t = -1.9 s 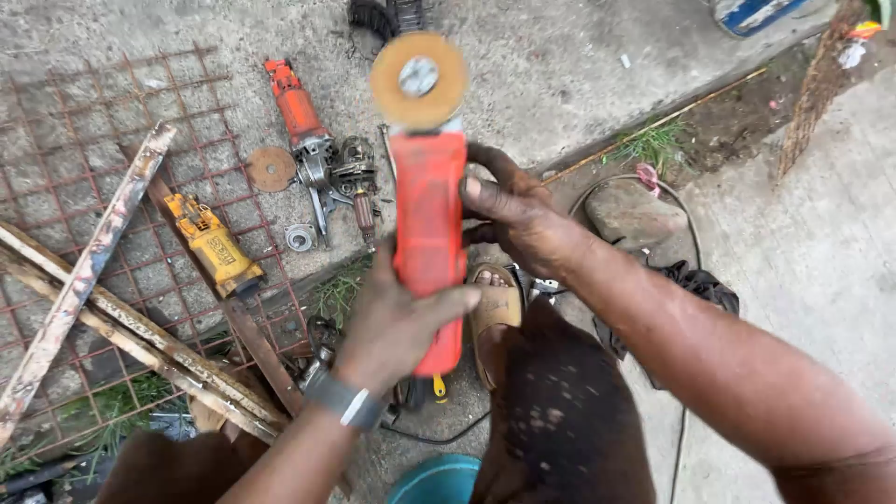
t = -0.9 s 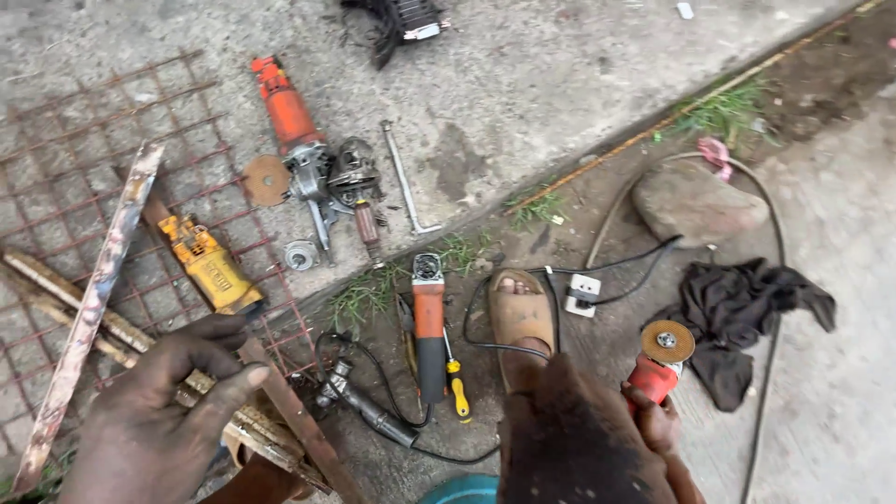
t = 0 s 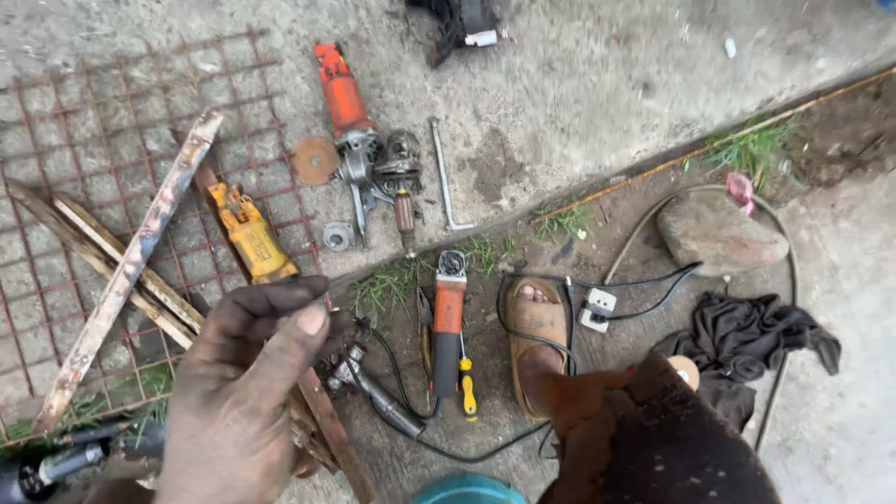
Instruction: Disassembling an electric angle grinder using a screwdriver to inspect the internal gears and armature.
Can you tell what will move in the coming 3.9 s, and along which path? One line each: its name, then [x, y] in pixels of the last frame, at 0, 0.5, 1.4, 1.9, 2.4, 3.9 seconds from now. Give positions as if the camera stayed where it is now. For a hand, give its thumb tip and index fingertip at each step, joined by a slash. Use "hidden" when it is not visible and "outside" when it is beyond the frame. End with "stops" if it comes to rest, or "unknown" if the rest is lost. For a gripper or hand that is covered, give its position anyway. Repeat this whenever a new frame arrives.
metal gear head with armature: [399, 175] [399, 175] [461, 167] [386, 328] [414, 344] [377, 307]
left hand: [307, 327]/[297, 304] [225, 395]/[208, 356] [345, 282]/[344, 255] [345, 306]/[365, 284] [396, 341]/[400, 293] [398, 319]/[363, 281]
right hand: [699, 399]/[700, 405] [473, 225]/[484, 226] [477, 219]/[502, 194] [487, 340]/[485, 338] [491, 330]/[488, 310] [440, 308]/[432, 311]

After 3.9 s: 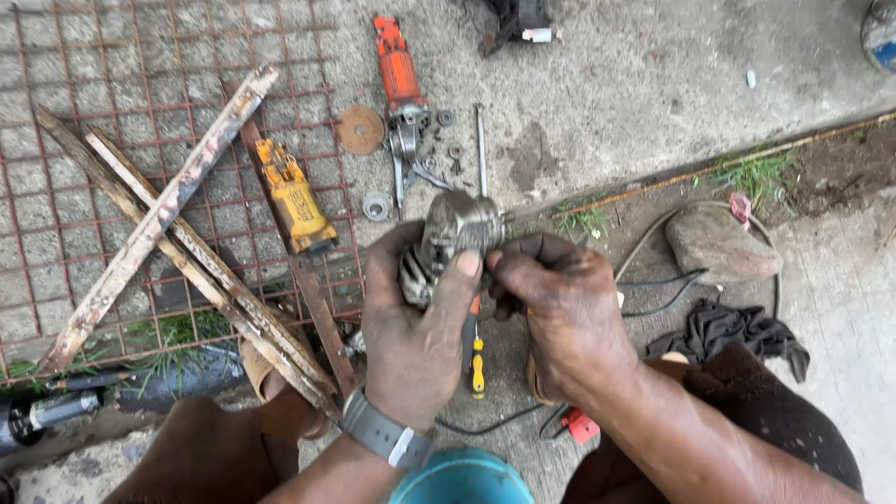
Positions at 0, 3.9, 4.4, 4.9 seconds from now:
right hand: [496, 263]/[487, 266] [570, 209]/[577, 206] [711, 154]/[732, 152] [700, 244]/[704, 214]

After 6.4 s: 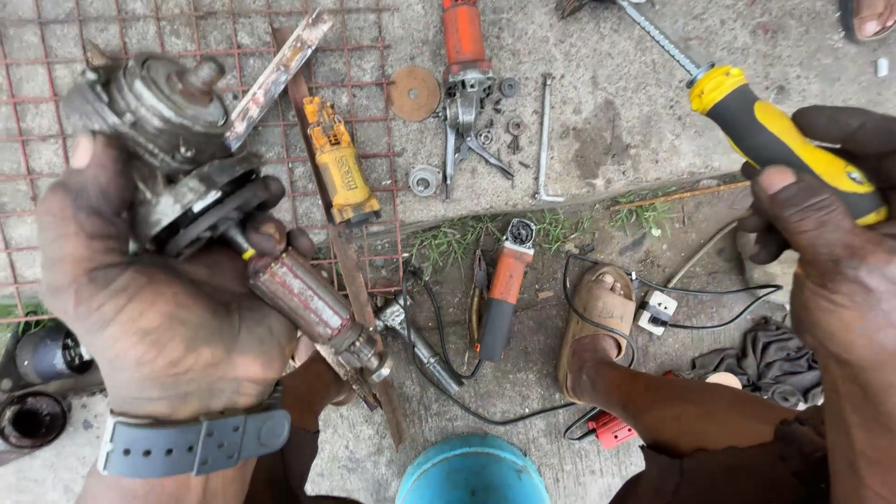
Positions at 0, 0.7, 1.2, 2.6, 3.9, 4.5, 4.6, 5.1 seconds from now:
metal gear head with armature: [203, 196] [248, 220] [26, 273] [347, 253] [270, 280] [240, 267] [255, 258] [291, 250]
yellow and black screwdriver: [763, 129] [378, 355] [150, 355] [427, 356] [371, 368] [325, 362] [344, 362] [388, 384]
round bevel gear with bearing plate: [424, 181] [424, 181] [430, 175] [621, 254] hidden [508, 213] [474, 197] hidden
left hand: [81, 159]/[141, 114] [161, 203]/[228, 184] outside/[3, 231] [302, 224]/[312, 224] [234, 271]/[259, 238] [199, 263]/[202, 240] [218, 241]/[237, 228] [236, 213]/[275, 208]
right hand: [774, 175]/[814, 119] [472, 316]/[445, 287] [427, 199]/[424, 159] [666, 274]/[607, 245] [542, 282]/[544, 278] [493, 229]/[489, 224] [463, 214]/[457, 193] [445, 182]/[442, 163]

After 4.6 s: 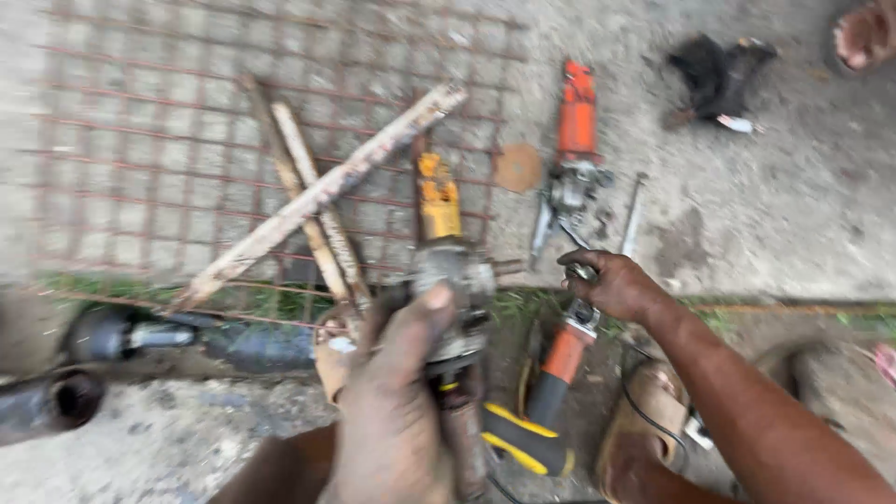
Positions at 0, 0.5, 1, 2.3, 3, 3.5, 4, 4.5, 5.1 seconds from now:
metal gear head with armature: [451, 322] [497, 328] [495, 326] [489, 313] [485, 305] [451, 315] [456, 308] [474, 327] [466, 314]
yellow and black screwdriver: [521, 438] [567, 473] [650, 344] [789, 343] [785, 337] [758, 307] [739, 285] [751, 306] [743, 319]
left hand: [433, 306]/[433, 290] [473, 293]/[483, 285] [444, 294]/[468, 283] [430, 295]/[457, 257] [450, 305]/[449, 250] [421, 338]/[426, 252] [429, 322]/[427, 257] [458, 355]/[440, 270] [436, 320]/[429, 272]
right hand: [571, 287]/[566, 265] [578, 263]/[574, 242] [656, 388]/[671, 343] outside outside/[873, 315] unknown

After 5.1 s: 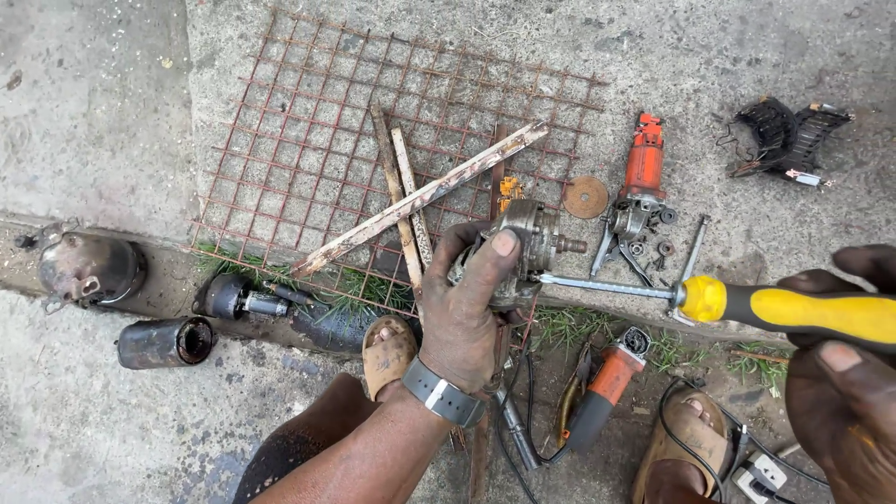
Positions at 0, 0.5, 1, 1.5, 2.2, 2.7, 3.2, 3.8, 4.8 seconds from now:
metal gear head with armature: [521, 256] [518, 254] [557, 281] [561, 290] [566, 297] [550, 319] [565, 332] [563, 330] [529, 295]
yellow and black screwdriver: [742, 304] [770, 315] [633, 403] [593, 412] [594, 411] [804, 321] [769, 314] [758, 314] [729, 307]
left hand: [502, 247]/[498, 233] [495, 243]/[494, 237] [560, 282]/[535, 262] [572, 300]/[541, 280] [588, 322]/[541, 272] [543, 296]/[552, 300] [554, 308]/[563, 315] [554, 309]/[559, 316] [530, 286]/[506, 269]
right hand: [825, 350]/[855, 256] outside/[895, 303] [609, 325]/[603, 322] [595, 337]/[594, 324] [587, 335]/[588, 326] outside outside outside [816, 323]/[809, 286]

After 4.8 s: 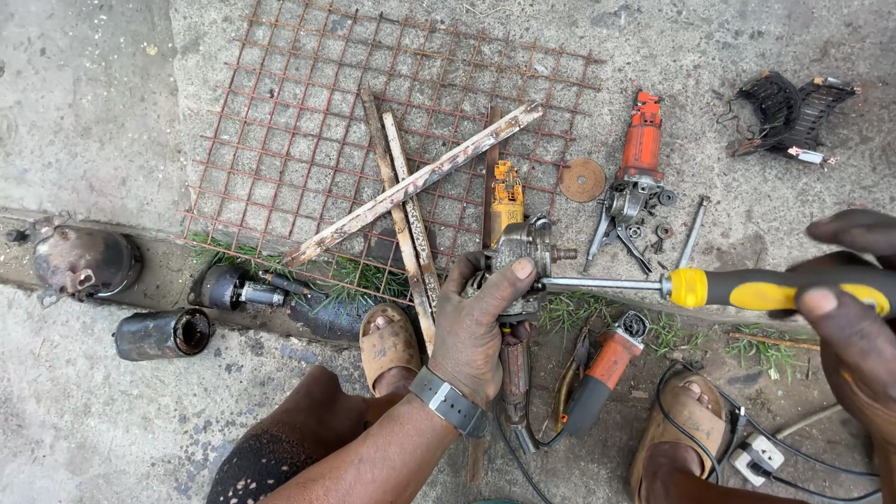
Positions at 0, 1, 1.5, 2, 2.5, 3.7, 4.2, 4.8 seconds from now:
metal gear head with armature: [521, 283] [524, 285] [523, 284] [518, 282] [523, 285] [510, 268] [508, 267] [500, 265]
yellow and black screwdriver: [728, 290] [739, 285] [735, 286] [728, 290] [733, 278] [712, 282] [709, 282] [700, 288]
left hand: [520, 273]/[498, 256] [506, 264]/[516, 256] [507, 262]/[510, 261] [505, 260]/[504, 259] [525, 275]/[507, 257] [501, 264]/[486, 250] [503, 267]/[484, 244] [492, 262]/[476, 243]
right hand: [818, 305]/[812, 266] [856, 277]/[858, 259] [849, 277]/[860, 252] [845, 291]/[836, 261] [835, 302]/[838, 213] [846, 248]/[822, 208] [788, 268]/[807, 226] [785, 317]/[780, 238]

